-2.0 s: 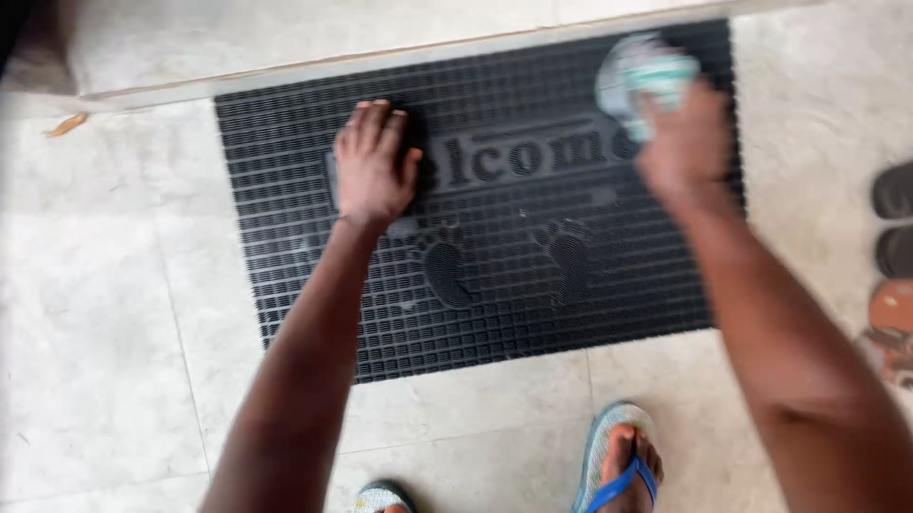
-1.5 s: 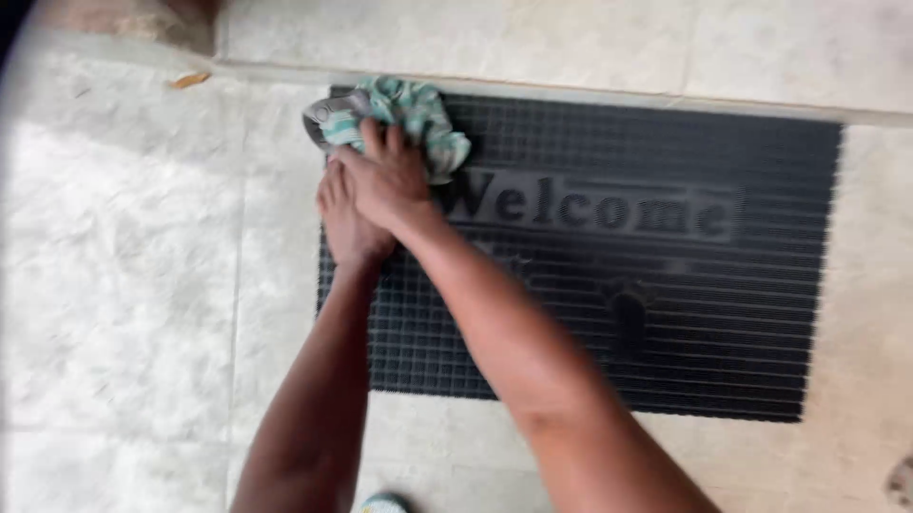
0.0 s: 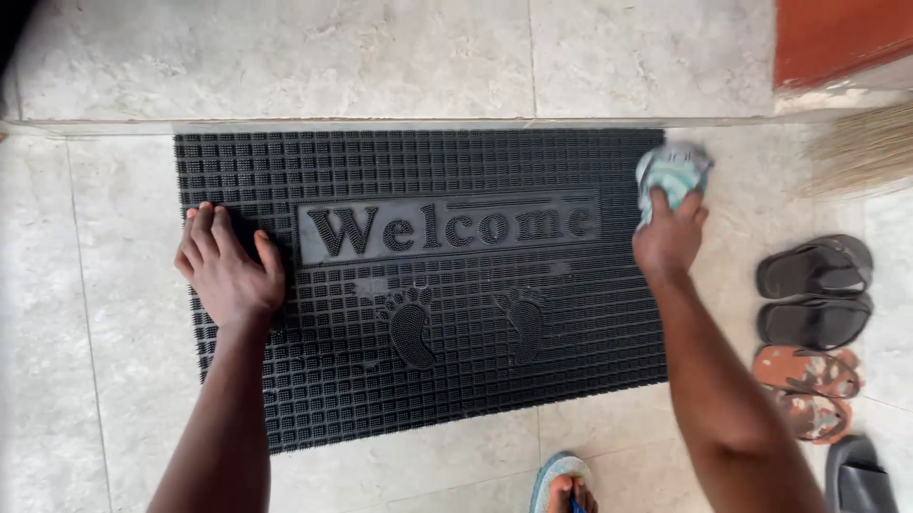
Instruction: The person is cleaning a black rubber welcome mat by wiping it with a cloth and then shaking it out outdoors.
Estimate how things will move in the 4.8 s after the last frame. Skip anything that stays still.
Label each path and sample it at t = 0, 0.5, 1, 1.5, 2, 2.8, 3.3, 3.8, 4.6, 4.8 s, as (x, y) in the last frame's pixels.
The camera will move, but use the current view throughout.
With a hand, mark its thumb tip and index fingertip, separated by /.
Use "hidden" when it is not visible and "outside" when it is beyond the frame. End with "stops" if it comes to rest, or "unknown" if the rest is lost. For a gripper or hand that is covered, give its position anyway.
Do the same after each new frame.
teal and white striped cloth: (672, 182) (546, 309) (474, 272) (455, 230) (350, 251) (201, 373) (342, 215) (285, 205) (268, 150) (360, 149)
left hand: (259, 231)/(217, 205) (245, 231)/(203, 211) (250, 228)/(209, 203) (225, 222)/(176, 195) (404, 237)/(366, 184) (233, 339)/(170, 310) (363, 213)/(352, 159) (307, 172)/(280, 120) (273, 138)/(235, 103) (402, 166)/(371, 106)
right hand: (646, 225)/(644, 189) (506, 336)/(521, 312) (484, 306)/(485, 280) (418, 278)/(414, 243) (505, 202)/(510, 183) (491, 215)/(500, 192) (492, 212)/(500, 192) (404, 166)/(421, 135) (406, 165)/(423, 131) (394, 181)/(422, 131)

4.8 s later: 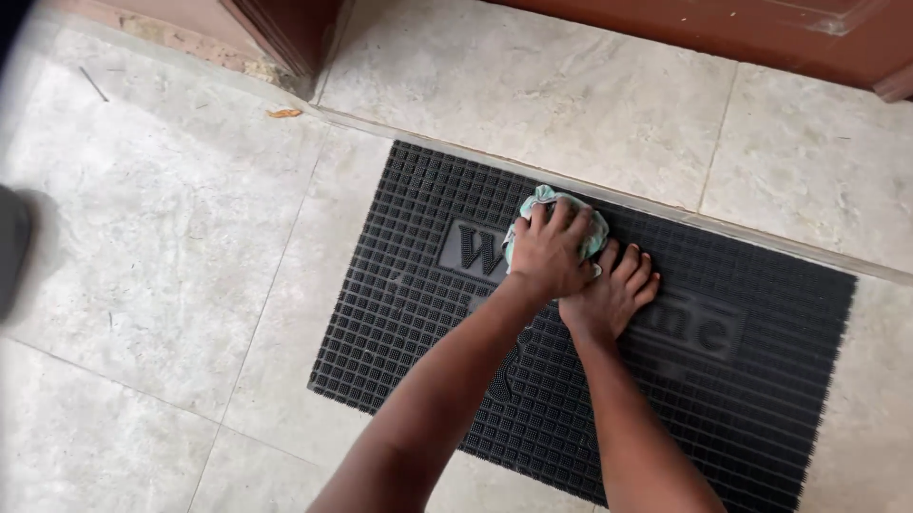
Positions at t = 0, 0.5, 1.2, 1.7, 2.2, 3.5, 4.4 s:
teal and white striped cloth: (556, 232) (383, 211) (506, 343) (652, 267) (482, 242) (621, 217) (855, 323)
left hand: (584, 259)/(581, 204) (390, 216)/(395, 179) (507, 347)/(488, 301) (403, 234)/(377, 213) (411, 242)/(391, 215) (418, 237)/(399, 206) (630, 348)/(605, 267)
right hand: (570, 268)/(614, 239) (585, 259)/(612, 240) (583, 265)/(605, 253) (610, 272)/(666, 246) (501, 257)/(495, 215) (595, 249)/(602, 212) (811, 334)/(892, 297)

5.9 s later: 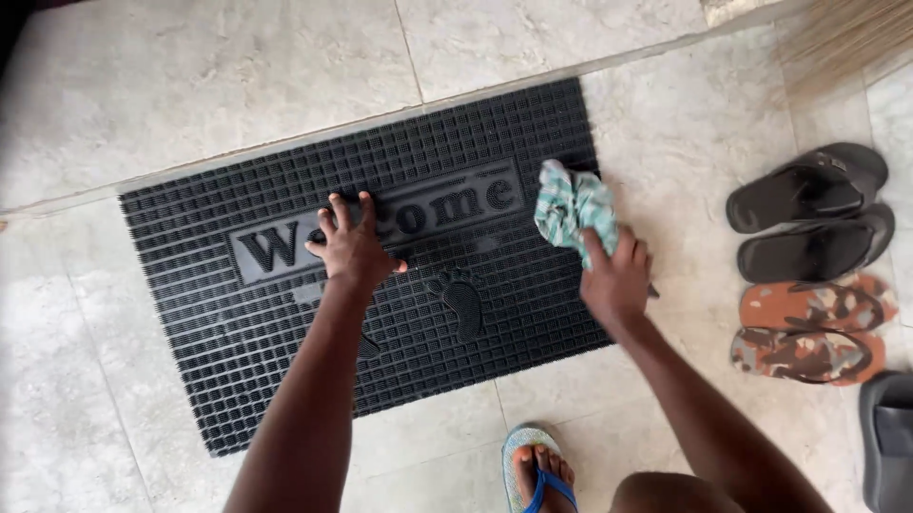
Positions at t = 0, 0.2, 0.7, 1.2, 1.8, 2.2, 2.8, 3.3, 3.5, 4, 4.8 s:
teal and white striped cloth: (578, 214) (485, 270) (577, 207) (565, 269) (482, 206) (530, 158) (401, 187) (359, 184) (325, 196) (558, 126) (405, 144)
left hand: (407, 274)/(366, 192) (409, 271)/(366, 192) (412, 269)/(370, 191) (414, 270)/(372, 195) (407, 264)/(345, 212) (400, 264)/(338, 214) (298, 269)/(250, 234) (221, 284)/(169, 271) (223, 287)/(171, 272) (218, 293)/(167, 278) (202, 290)/(151, 274)
right hand: (581, 267)/(569, 233) (471, 321)/(452, 294) (593, 243)/(583, 214) (572, 323)/(564, 286) (465, 243)/(453, 212) (538, 198)/(535, 171) (443, 229)/(419, 213) (350, 234)/(329, 222) (335, 243)/(313, 236) (550, 134)/(552, 98) (444, 177)/(425, 146)

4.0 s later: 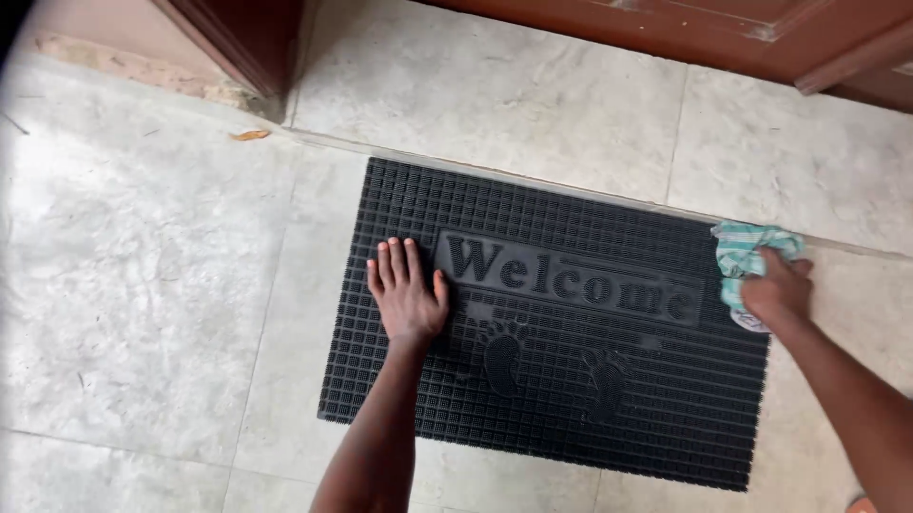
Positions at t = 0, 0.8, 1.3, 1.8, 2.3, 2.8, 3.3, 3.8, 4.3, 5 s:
teal and white striped cloth: (752, 268) (633, 226) (429, 196) (574, 239) (364, 409) (348, 406) (631, 249) (444, 329) (474, 307) (593, 263)
left hand: (435, 273)/(401, 240) (427, 264)/(393, 232) (391, 264)/(391, 237) (381, 250)/(385, 239) (378, 258)/(390, 227) (386, 254)/(392, 222) (389, 255)/(388, 222) (392, 252)/(389, 217) (396, 249)/(391, 216) (496, 314)/(505, 304)
right hand: (742, 271)/(755, 244) (656, 266)/(653, 235) (413, 242)/(406, 213) (577, 261)/(601, 229) (298, 416)/(303, 376) (327, 442)/(318, 423) (605, 304)/(604, 282) (472, 381)/(460, 364) (436, 358)/(435, 328) (590, 299)/(595, 272)

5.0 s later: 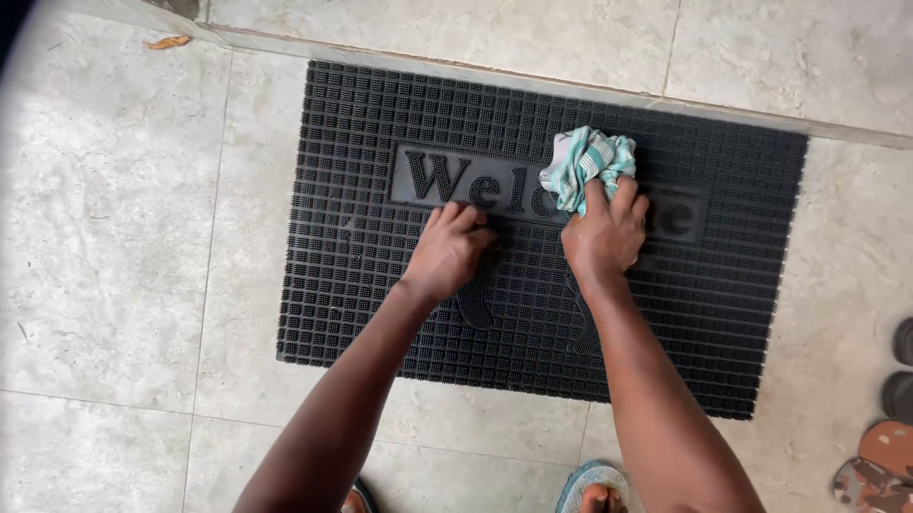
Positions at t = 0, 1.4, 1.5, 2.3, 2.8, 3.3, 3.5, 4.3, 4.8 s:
teal and white striped cloth: (588, 171) (585, 169) (587, 169) (587, 170) (586, 162) (377, 173) (422, 153) (333, 95) (761, 137)
left hand: (471, 239)/(482, 226) (500, 259)/(505, 249) (500, 251)/(502, 240) (245, 115)/(259, 118) (41, 213)/(28, 170) (296, 163)/(293, 136) (323, 172)/(301, 141) (326, 210)/(307, 174) (343, 204)/(333, 176)
right hand: (584, 215)/(589, 182) (575, 218)/(583, 188) (574, 218)/(583, 190) (575, 215)/(582, 184) (577, 215)/(583, 192) (363, 237)/(361, 222) (455, 214)/(438, 190) (319, 154)/(305, 136) (780, 189)/(790, 146)

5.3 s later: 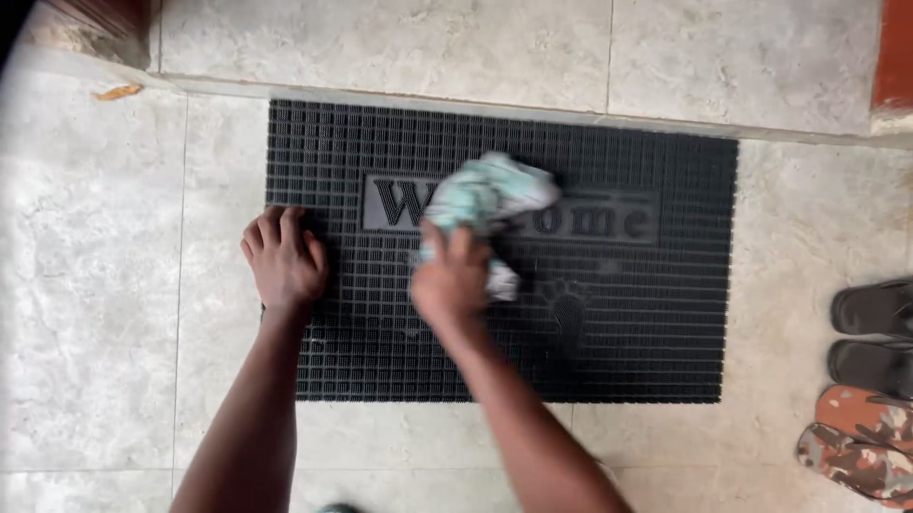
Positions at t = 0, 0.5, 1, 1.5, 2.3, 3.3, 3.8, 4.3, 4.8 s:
teal and white striped cloth: (482, 211) (610, 233) (406, 167) (360, 336) (488, 251) (576, 195) (529, 174) (442, 181) (548, 156)
left hand: (312, 238)/(299, 210) (318, 238)/(303, 209) (288, 223)/(276, 194) (310, 233)/(285, 172) (313, 227)/(289, 188) (321, 234)/(290, 205) (331, 228)/(303, 200) (417, 190)/(397, 158) (423, 189)/(399, 157)
right hand: (434, 267)/(434, 224) (621, 274)/(639, 241) (350, 222)/(343, 178) (376, 383)/(352, 372) (454, 260)/(463, 215) (545, 223)/(561, 188) (535, 222)/(518, 181) (450, 212)/(433, 182) (528, 194)/(526, 155)

